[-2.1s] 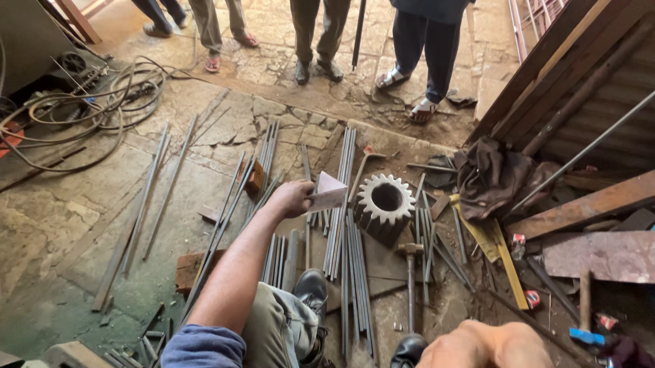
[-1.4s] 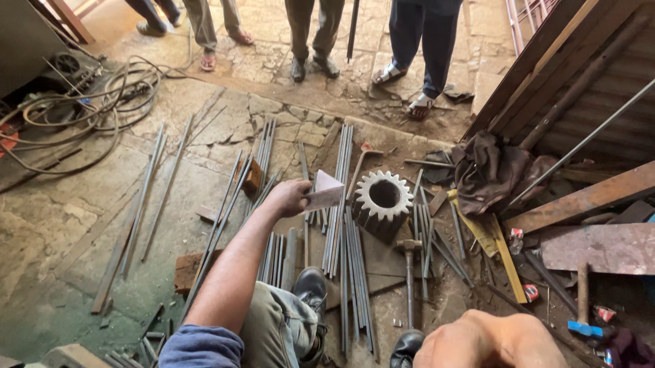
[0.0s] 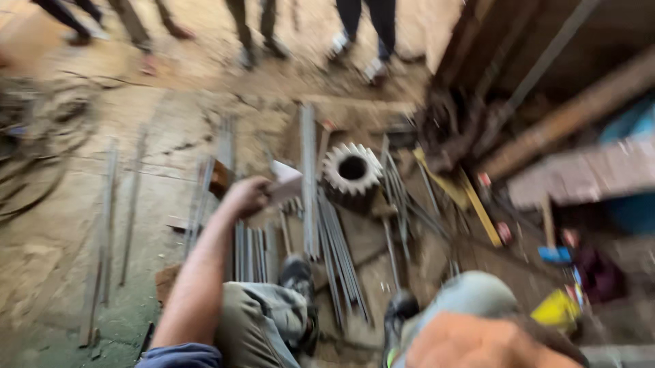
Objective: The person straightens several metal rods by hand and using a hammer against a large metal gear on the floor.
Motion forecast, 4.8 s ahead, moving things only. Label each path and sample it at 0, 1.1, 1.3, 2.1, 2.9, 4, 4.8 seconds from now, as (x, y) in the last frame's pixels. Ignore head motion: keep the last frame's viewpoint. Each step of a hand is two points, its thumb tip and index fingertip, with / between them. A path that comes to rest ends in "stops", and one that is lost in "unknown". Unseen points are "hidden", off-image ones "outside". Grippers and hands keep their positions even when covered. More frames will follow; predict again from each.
folded white paper: (286, 182) (271, 161) (249, 167) (197, 117) hidden (158, 194) (158, 194)
metal-handled sledge hammer: (391, 241) (391, 241) (391, 241) (391, 241) (391, 241) (387, 217) (398, 232)
long thin metal rod: hidden hidden hidden (233, 247) (233, 247) (205, 177) (212, 214)
left hand: (266, 199)/(269, 188) (255, 176)/(249, 176) (235, 180)/(233, 183) (188, 111)/(186, 111) (223, 70)/(223, 73) (189, 269)/(178, 271) (187, 298)/(176, 300)
right hand: (470, 367)/outside (531, 226)/(551, 218) (511, 204)/(535, 186) (514, 172)/(527, 146) (410, 265)/(413, 252) (399, 248)/(397, 243) (416, 249)/(409, 248)

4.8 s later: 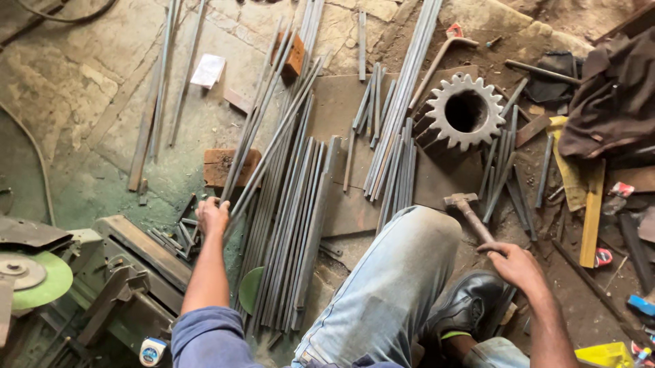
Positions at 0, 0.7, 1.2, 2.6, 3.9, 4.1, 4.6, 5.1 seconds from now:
metal-handled sledge hammer: (476, 223) (480, 228) (486, 229) (548, 168) (469, 210) (471, 206) (548, 133) (520, 106)
long thin metal rod: (274, 141) (429, 117) (526, 91) (486, 90) (553, 86) (543, 85) (478, 103) (447, 133)
left hand: (227, 200)/(217, 198) (358, 198)/(358, 205) (505, 150)/(527, 142) (431, 157)/(427, 169) (542, 121)/(559, 143) (523, 118)/(541, 142) (402, 168)/(397, 180) (362, 217)/(360, 226)
right hand: (491, 256)/(481, 247) (492, 245)/(492, 236) (496, 248)/(494, 239) (527, 214)/(511, 203) (471, 220)/(459, 227) (474, 226)/(462, 244) (536, 195)/(512, 205) (510, 166)/(492, 185)

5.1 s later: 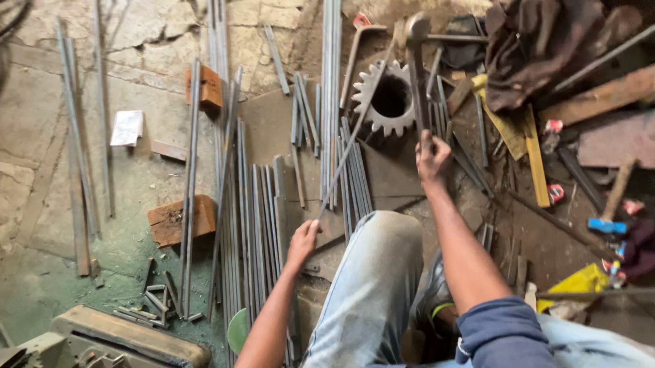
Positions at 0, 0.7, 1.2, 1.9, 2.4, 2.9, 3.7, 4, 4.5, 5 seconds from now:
metal-handled sledge hammer: (419, 77) (420, 153) (435, 184) (426, 163) (413, 91) (431, 43) (426, 130) (425, 128) (545, 27) (414, 78)
long thin metal rod: (358, 123) (366, 133) (416, 85) (373, 119) (365, 109) (340, 148) outside (383, 45) (365, 138) (362, 137)
left hand: (315, 223)/(317, 232) (350, 185)/(357, 195) (422, 123)/(443, 135) (377, 131)/(375, 146) (330, 187)/(328, 194) (301, 232)/(301, 244) (353, 103)/(338, 83) (351, 125)/(352, 146) (331, 213)/(331, 224) (330, 221)/(325, 226)
right hand: (425, 135)/(418, 156) (429, 190)/(425, 210) (433, 194)/(432, 208) (438, 195)/(428, 215) (416, 145)/(416, 162) (430, 103)/(424, 122) (434, 160)/(438, 181) (429, 160)/(431, 179) (517, 111)/(495, 123) (415, 107)/(419, 126)

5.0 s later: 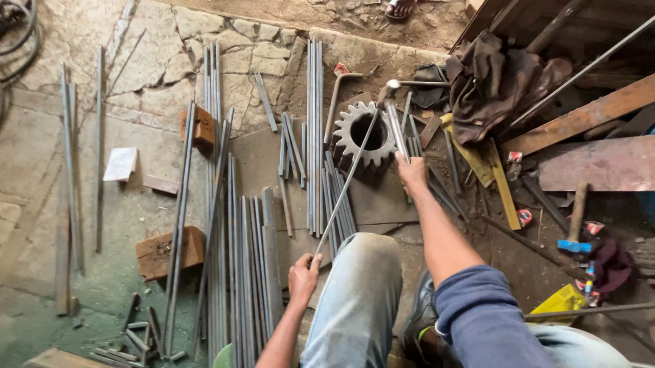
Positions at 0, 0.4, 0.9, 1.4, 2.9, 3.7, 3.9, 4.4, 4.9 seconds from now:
metal-handled sledge hammer: (395, 123) (417, 72) (410, 166) (401, 156) (404, 169) (390, 210) (388, 212) (390, 217) (392, 218)
long thin metal rod: (349, 176) (348, 182) (362, 167) (408, 119) (387, 152) (225, 267) (132, 171) (112, 182) (112, 182)
long thin metal rod: (176, 227) (176, 227) (176, 227) (176, 227) (176, 227) (176, 227) (176, 227) (176, 227) (171, 212)
left hand: (319, 256)/(315, 262) (316, 256)/(319, 271) (348, 223)/(350, 212) (416, 162)/(438, 162) (347, 226)/(354, 239) (205, 280)/(209, 290) (130, 272)/(112, 270) (171, 276)/(159, 278) (164, 303)/(162, 309)
right hand: (397, 149)/(401, 165) (414, 127)/(414, 138) (416, 203)/(423, 213) (413, 212)/(419, 217) (412, 206)/(417, 217) (405, 236)/(409, 259) (403, 239)/(409, 263) stops

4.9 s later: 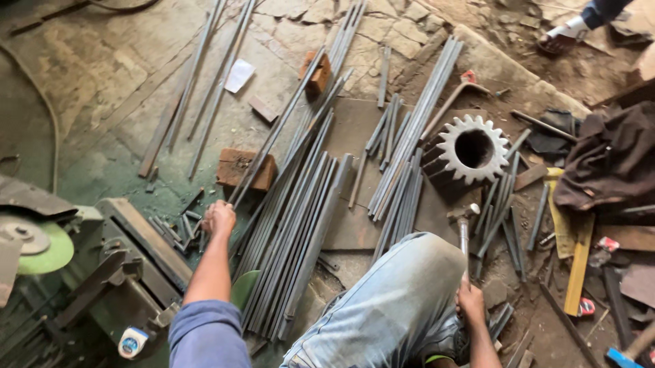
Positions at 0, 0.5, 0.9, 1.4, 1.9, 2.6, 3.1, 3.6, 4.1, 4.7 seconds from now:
metal-handled sledge hammer: (464, 240) (466, 248) (539, 213) (551, 148) (502, 203) (510, 184) (511, 201) (538, 190) (490, 210) (465, 233)
long thin metal rod: (274, 131) (330, 151) (451, 180) (433, 191) (489, 162) (582, 138) (580, 143) (496, 155) (460, 175) (271, 94)
left hand: (231, 202)/(226, 206) (302, 207)/(296, 217) (372, 227)/(365, 234) (348, 247)/(339, 255) (439, 214)/(444, 210) (578, 170)/(590, 191) (579, 166)/(584, 194) (424, 220)/(423, 227) (398, 224)/(395, 225) (245, 173)/(242, 177)
right hand: (463, 267)/(455, 290) (460, 271)/(453, 290) (518, 264)/(499, 270) (521, 184)/(517, 194) (483, 242)/(495, 250) (481, 245)/(493, 251) (478, 246)/(479, 257) (513, 236)/(500, 245) (479, 241)/(477, 252) (456, 274)/(460, 285)

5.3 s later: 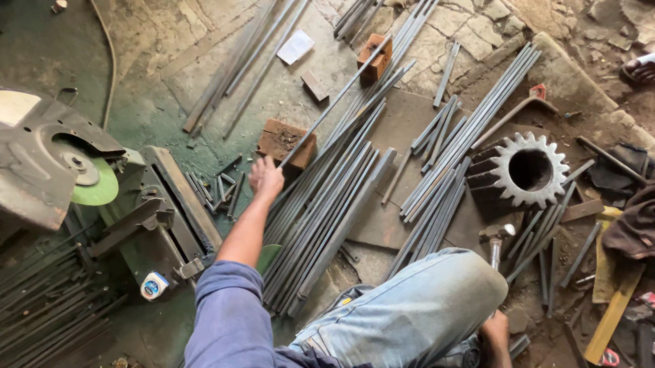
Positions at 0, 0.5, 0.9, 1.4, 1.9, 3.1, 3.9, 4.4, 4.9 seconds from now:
metal-handled sledge hammer: (495, 256) (489, 254) (487, 266) (483, 271) (480, 286) (617, 254) (594, 197) (627, 174) (546, 240)
long thin metal rod: (322, 116) (331, 99) (417, 135) (561, 175) (650, 169) (517, 182) (476, 210) (469, 207) (443, 190)
left hand: (281, 169)/(270, 158) (276, 181)/(272, 187) (347, 200)/(344, 203) (536, 201)/(538, 208) (633, 206)/(649, 227) (417, 229)/(405, 231) (361, 242)/(345, 257) (358, 241)/(338, 255) (373, 250)/(357, 263)
right hand: (473, 299)/(474, 306) (470, 293)/(471, 304) (470, 300)/(470, 307) (460, 305)/(469, 313) (462, 304)/(467, 312) (575, 301)/(544, 300) (567, 228)/(546, 240) (588, 212)/(567, 222) (491, 252)/(492, 256)

